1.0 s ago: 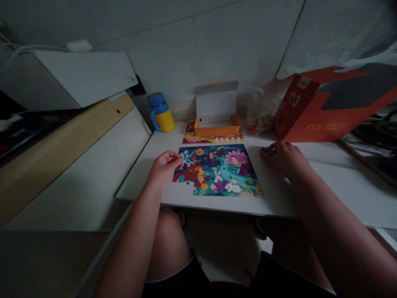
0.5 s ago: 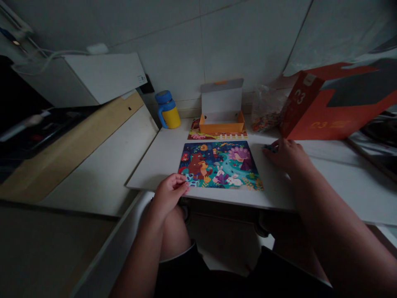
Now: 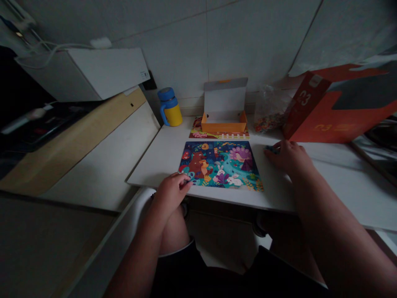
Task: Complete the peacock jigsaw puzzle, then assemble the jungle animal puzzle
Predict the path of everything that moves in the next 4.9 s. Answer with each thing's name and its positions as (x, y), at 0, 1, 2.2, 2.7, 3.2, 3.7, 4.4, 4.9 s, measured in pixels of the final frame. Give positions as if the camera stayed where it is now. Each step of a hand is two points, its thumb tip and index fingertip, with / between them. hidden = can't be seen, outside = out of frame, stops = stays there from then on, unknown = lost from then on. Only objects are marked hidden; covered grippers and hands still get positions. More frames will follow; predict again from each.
peacock jigsaw puzzle: (220, 165) (220, 165) (220, 165) (220, 165) (220, 165) (220, 165) (198, 163) (169, 158)
teal leaf-pattern corner piece: (273, 149) (236, 168) (178, 177) hidden hidden hidden hidden hidden
left hand: (191, 183)/(192, 183) (228, 175)/(227, 168) (180, 177)/(179, 174) (186, 181)/(190, 178) (198, 187)/(196, 173) (205, 179)/(200, 161) (186, 178)/(184, 162) (154, 164)/(154, 157)
right hand: (266, 150)/(275, 148) (243, 165)/(243, 164) (240, 159)/(244, 164) (240, 159)/(244, 165) (246, 155)/(251, 161) (240, 157)/(247, 164) (212, 176)/(212, 167) (177, 171)/(180, 161)

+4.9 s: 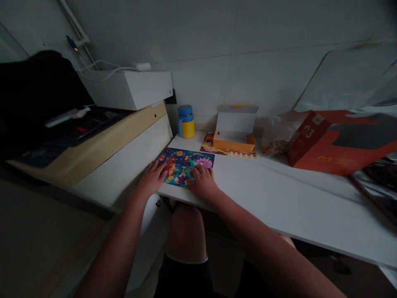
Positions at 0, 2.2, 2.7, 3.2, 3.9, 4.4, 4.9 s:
clear plastic bag: (277, 136) (302, 190) (307, 191) (302, 197) (292, 201) (263, 183) (181, 156)
stack of jungle puzzle pieces: (273, 148) (287, 197) (286, 199) (282, 199) (276, 200) (319, 267) (290, 219)
left hand: (165, 171)/(165, 164) (211, 185)/(211, 182) (281, 207)/(268, 198) (278, 205)/(269, 202) (263, 184)/(261, 185) (234, 170)/(232, 171) (174, 162)/(171, 163)
right hand: (188, 181)/(190, 172) (323, 184)/(312, 180) (287, 178)/(287, 183) unknown

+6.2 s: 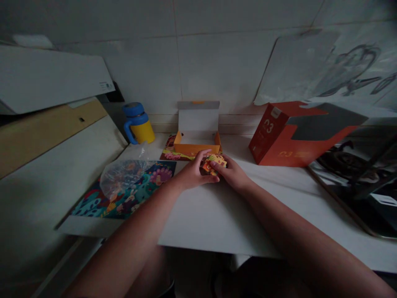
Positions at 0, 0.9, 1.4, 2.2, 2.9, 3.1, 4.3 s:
stack of jungle puzzle pieces: (213, 164) (215, 169) (214, 170) (226, 161) (213, 163) (213, 163) (202, 159)
left hand: (219, 181)/(213, 152) (215, 176)/(215, 157) (209, 165)/(207, 152) (212, 181)/(209, 167) (220, 169)/(215, 155) (221, 169)/(216, 157) (207, 159)/(203, 154)
right hand: (211, 163)/(210, 159) (213, 160)/(208, 160) (215, 157)/(209, 165) (228, 149)/(224, 154) (217, 155)/(220, 160) (218, 155)/(217, 161) (223, 164)/(233, 169)

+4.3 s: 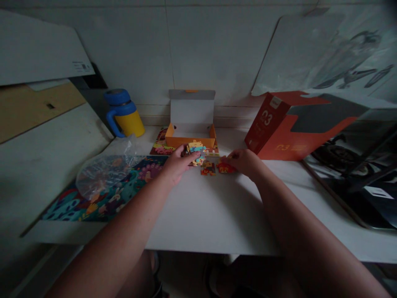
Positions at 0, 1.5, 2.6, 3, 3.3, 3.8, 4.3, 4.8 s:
stack of jungle puzzle pieces: (196, 153) (196, 153) (198, 153) (202, 160) (202, 159) (172, 139) (166, 136) (171, 140)
yellow corner puzzle piece: hidden (243, 165) (232, 165) (236, 168) (240, 170) stops
teal and yellow puzzle piece: hidden hidden hidden (209, 157) (217, 148) (189, 167) (177, 166) (175, 166)
left hand: (201, 153)/(197, 148) (201, 153)/(196, 148) (202, 153)/(198, 148) (213, 164)/(205, 152) (210, 161)/(203, 151) (175, 133)/(169, 132) (167, 129)/(164, 130) (174, 134)/(169, 134)
right hand: (218, 159)/(229, 164) (249, 156)/(244, 160) (220, 167)/(216, 162) (211, 157)/(217, 158) (221, 148)/(227, 151) (196, 167)/(195, 168) (184, 163)/(181, 166) unknown

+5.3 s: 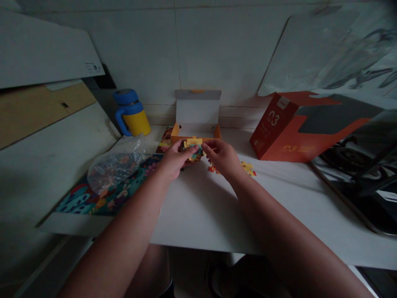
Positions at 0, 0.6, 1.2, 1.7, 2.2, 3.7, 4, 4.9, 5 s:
stack of jungle puzzle pieces: (192, 150) (177, 144) (179, 144) (179, 144) (177, 145) (177, 145) (179, 146) stops
red and yellow puzzle piece: (231, 168) (231, 168) (231, 168) (231, 168) (231, 168) (231, 168) (231, 168) (251, 166) (255, 168)
teal, grey and yellow puzzle piece: (197, 148) (204, 153) (193, 165) (194, 162) (190, 164) (189, 169) (191, 165) stops
left hand: (200, 146)/(194, 143) (184, 137)/(177, 135) (185, 137)/(178, 135) (185, 138)/(177, 137) (184, 139)/(177, 138) (185, 139)/(179, 138) (186, 140)/(179, 138) stops
right hand: (203, 146)/(203, 147) (210, 148)/(211, 151) (201, 162)/(201, 164) (200, 156)/(201, 161) (196, 162)/(198, 164) (186, 171)/(185, 173) (196, 165)/(195, 164) (249, 173)/(240, 161) (254, 177)/(245, 163)

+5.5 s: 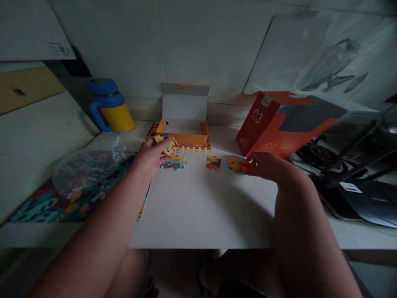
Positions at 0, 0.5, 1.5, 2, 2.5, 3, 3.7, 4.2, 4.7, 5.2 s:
orange and brown puzzle piece: (213, 163) (215, 165) (217, 168) (220, 169) (223, 169) (221, 171) (222, 171) (218, 168) stops
red and yellow puzzle piece: (247, 166) (201, 166) stops
right hand: (244, 171)/(246, 164) (211, 162)/(205, 156) (211, 173)/(205, 160) (205, 174)/(201, 159) (221, 175)/(217, 163) (221, 180)/(220, 164) (223, 180)/(222, 165) (218, 175)/(218, 164) (210, 172)/(210, 165) (211, 172)/(210, 169)

